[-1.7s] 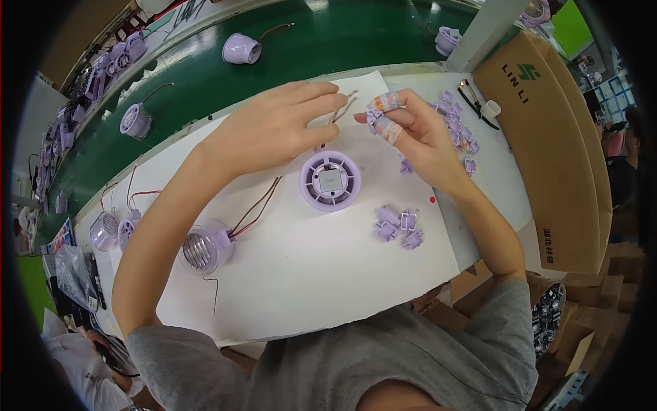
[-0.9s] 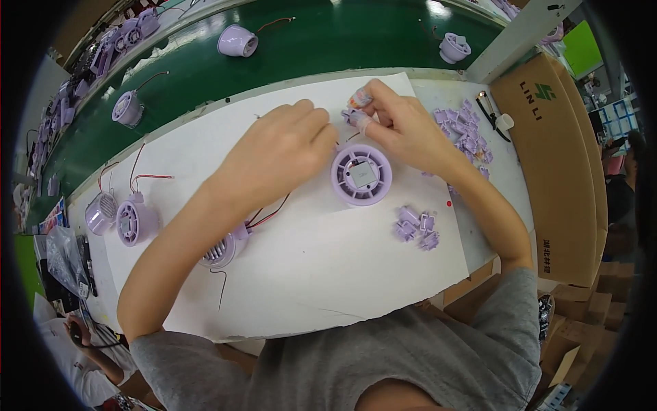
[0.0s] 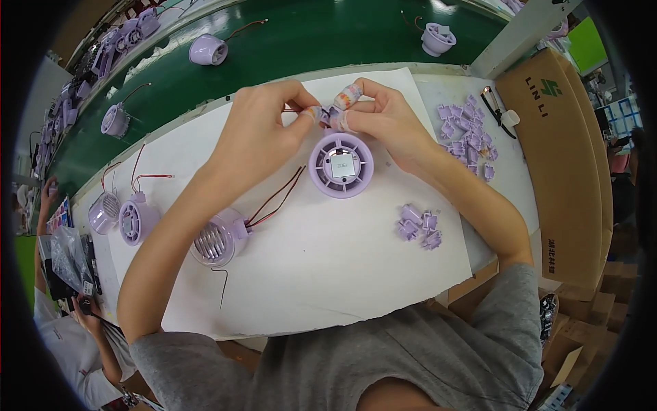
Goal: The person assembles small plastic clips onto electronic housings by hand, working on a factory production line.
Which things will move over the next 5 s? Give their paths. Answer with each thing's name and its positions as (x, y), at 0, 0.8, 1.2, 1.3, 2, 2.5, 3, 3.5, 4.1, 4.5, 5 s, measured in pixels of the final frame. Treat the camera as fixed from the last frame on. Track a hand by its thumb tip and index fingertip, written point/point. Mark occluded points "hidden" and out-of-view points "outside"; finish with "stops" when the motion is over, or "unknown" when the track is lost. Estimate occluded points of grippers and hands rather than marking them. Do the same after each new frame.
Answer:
round purple fan housing with wires: (341, 165) (316, 166) (330, 173) (332, 171) (330, 167) (333, 177) (328, 180) (335, 181) (342, 208) (338, 214) (349, 222)
small purple plastic clip: (325, 115) (325, 117) (326, 124) (329, 124) (319, 123) (326, 125) (323, 128) (339, 132) (365, 169) (365, 171) (365, 181)
left hand: (308, 115)/(307, 110) (311, 110)/(312, 110) (299, 119)/(314, 112) (310, 127)/(324, 120) (301, 127)/(310, 115) (317, 131)/(328, 122) (315, 131)/(324, 124) (321, 194)/(298, 130) (329, 236)/(337, 168) (338, 241)/(329, 175) (342, 249)/(348, 190)
right hand: (339, 118)/(339, 104) (328, 125)/(331, 110) (334, 126)/(338, 111) (338, 126)/(341, 110) (353, 128)/(351, 118) (342, 128)/(347, 117) (345, 126)/(337, 116) (349, 122)/(329, 116) (387, 164)/(352, 143) (392, 177)/(363, 161) (388, 178)/(377, 108)

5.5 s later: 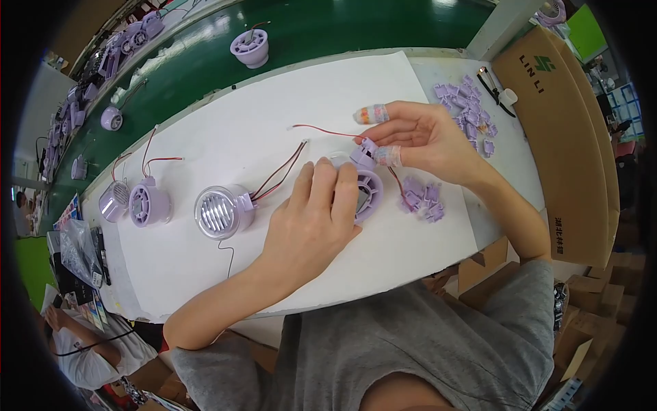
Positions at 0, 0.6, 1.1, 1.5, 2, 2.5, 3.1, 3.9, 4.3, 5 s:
round purple fan housing with wires: (354, 191) (344, 192) (311, 107) (266, 35) (135, 106) stops
round purple fan housing with wires: (223, 212) (223, 212) (223, 212) (223, 212) (236, 212) (322, 160) (345, 141) (336, 155) stops
small purple plastic clip: (365, 153) (356, 157) (323, 84) hidden hidden hidden hidden hidden hidden hidden
small purple plastic clip: hidden hidden hidden hidden (435, 137) (376, 105) (370, 152) (380, 76) (284, 66) (314, 107)
left hand: (348, 225)/(349, 168) (339, 226)/(367, 142) (324, 143)/(313, 81) (286, 34)/(261, 23) (241, 246)/(240, 161) (330, 180)/(311, 129) (317, 110)/(340, 163) (280, 90)/(313, 50) (283, 110)/(279, 71) (304, 124)/(302, 118)
right hand: (386, 156)/(359, 116) (376, 157)/(347, 104) (400, 98)/(382, 84) (443, 85)/(433, 72) (447, 141)/(439, 130) (386, 108)/(373, 101) (377, 161)/(365, 129) (391, 81)/(386, 67) (295, 72)/(295, 59) (324, 106)/(313, 103)

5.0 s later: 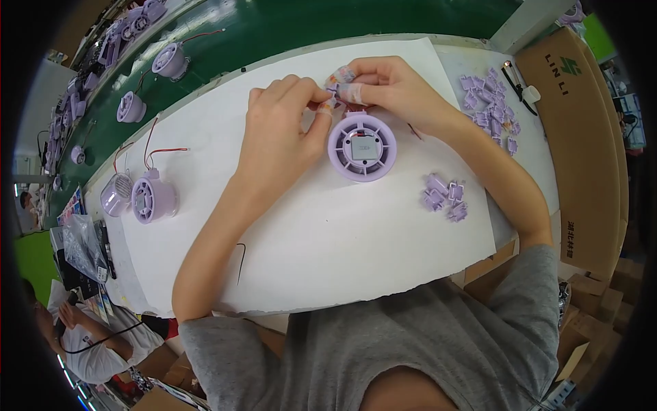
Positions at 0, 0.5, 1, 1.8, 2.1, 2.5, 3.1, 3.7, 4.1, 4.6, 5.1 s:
round purple fan housing with wires: (362, 148) (362, 148) (362, 148) (378, 157) (363, 150) (372, 138) (363, 148) (357, 143) (347, 146) (352, 157) (355, 161)
small purple plastic clip: (335, 92) (338, 99) (343, 104) (339, 107) (331, 98) (345, 94) (345, 94) (334, 95) (329, 96) (335, 103) (347, 110)
left hand: (325, 111)/(323, 105) (321, 106)/(323, 101) (316, 107)/(323, 100) (323, 120)/(333, 77) (315, 112)/(323, 91) (330, 113)/(335, 81) (341, 102)/(346, 89) (336, 103)/(340, 92) (323, 98)/(331, 92) (326, 110)/(316, 67) (322, 167)/(301, 90)
right hand: (347, 92)/(334, 89) (352, 103)/(342, 91) (355, 111)/(349, 100) (364, 103)/(348, 76) (376, 99)/(357, 86) (384, 94)/(375, 82) (363, 94)/(361, 83) (359, 97)/(356, 83) (357, 92)/(349, 81) (343, 93)/(327, 93) (356, 109)/(340, 101)

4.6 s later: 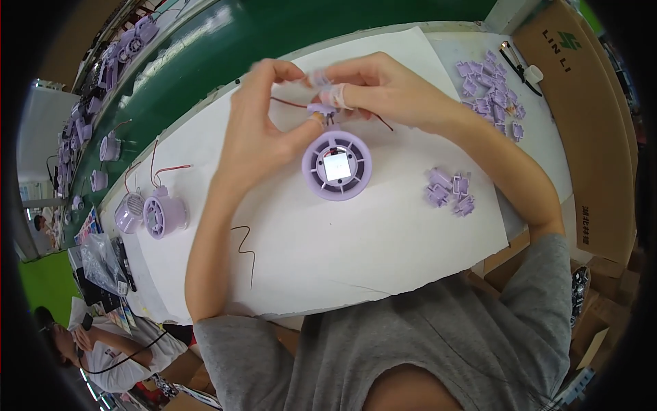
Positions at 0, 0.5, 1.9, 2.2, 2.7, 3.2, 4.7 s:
round purple fan housing with wires: (337, 165) (341, 168) (308, 130) (267, 59) (106, 138) stops
round purple fan housing with wires: hidden hidden outside outside outside outside (349, 140)
small purple plastic clip: (321, 109) (335, 114) (325, 92) (275, 46) hidden hidden hidden
left hand: (313, 116)/(298, 75) (311, 176)/(283, 102) (335, 147)/(319, 76) (285, 89)/(265, 45) outside (262, 3)/outside (330, 112)/(333, 104)
right hand: (327, 98)/(314, 99) (343, 113)/(328, 105) (359, 80)/(349, 72) (388, 26)/(379, 20) (368, 69)/(359, 59) (373, 90)/(360, 75) (358, 54)/(347, 42)

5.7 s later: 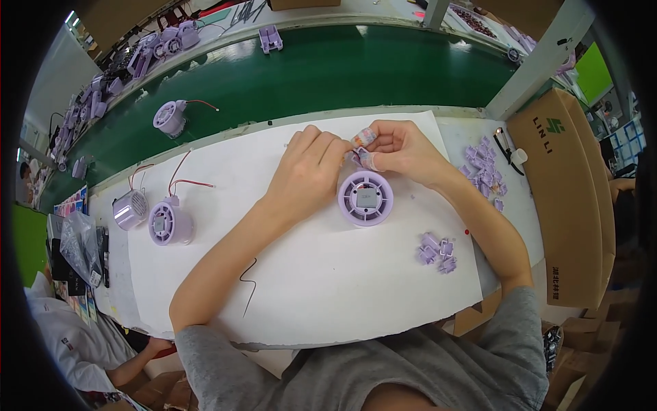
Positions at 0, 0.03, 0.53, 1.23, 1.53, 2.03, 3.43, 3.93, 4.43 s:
round purple fan housing with wires: (365, 198) (365, 198) (365, 198) (365, 198) (363, 205) (358, 201) (336, 201) (354, 190) (357, 187)
left hand: (336, 159)/(347, 149) (336, 158)/(347, 149) (340, 160)/(344, 153) (338, 160)/(345, 153) (338, 156)/(346, 148) (332, 160)/(345, 144) (347, 160)/(347, 124) (367, 219)/(351, 151) (340, 209)/(356, 166)
right hand: (367, 162)/(357, 148) (367, 162)/(358, 148) (365, 162)/(362, 150) (361, 162)/(362, 128) (357, 165)/(354, 132) (378, 160)/(363, 141) (361, 167)/(339, 144) (364, 158)/(347, 138) (376, 169)/(360, 150)

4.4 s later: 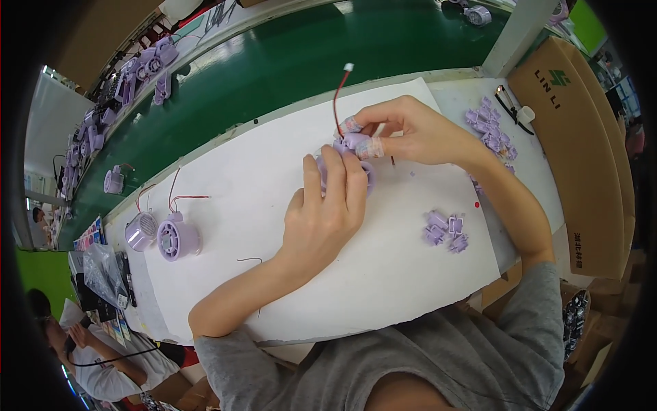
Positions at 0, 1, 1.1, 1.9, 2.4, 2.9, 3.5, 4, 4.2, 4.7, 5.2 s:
round purple fan housing with wires: (347, 175) (346, 177) (342, 177) (309, 118) (219, 88) stops
round purple fan housing with wires: (178, 238) (178, 238) (178, 238) (178, 238) (178, 238) (181, 231) (347, 194) (348, 197) (350, 203) (354, 183) (355, 190)
small purple plastic clip: (350, 143) (365, 148) (363, 149) hidden hidden hidden hidden hidden hidden hidden hidden
small purple plastic clip: hidden hidden hidden hidden hidden hidden (453, 120) (351, 109) (311, 141) (304, 121) (328, 144)
left hand: (339, 197)/(343, 152) (357, 184)/(365, 161) (354, 181)/(370, 151) (312, 143)/(302, 93) (225, 91)/(199, 61) (189, 250)/(174, 201) (354, 190)/(335, 99) (319, 155)/(333, 146) (295, 177)/(308, 169) (315, 151)/(325, 141) (315, 155)/(315, 151)
right hand: (367, 151)/(348, 133) (382, 155)/(368, 144) (376, 154)/(367, 149) (412, 40)/(405, 30) (392, 104)/(381, 95) (430, 86)/(419, 76) (467, 125)/(458, 116) (354, 112)/(350, 103) (322, 143)/(316, 138) (315, 124)/(310, 119) (343, 146)/(337, 139)

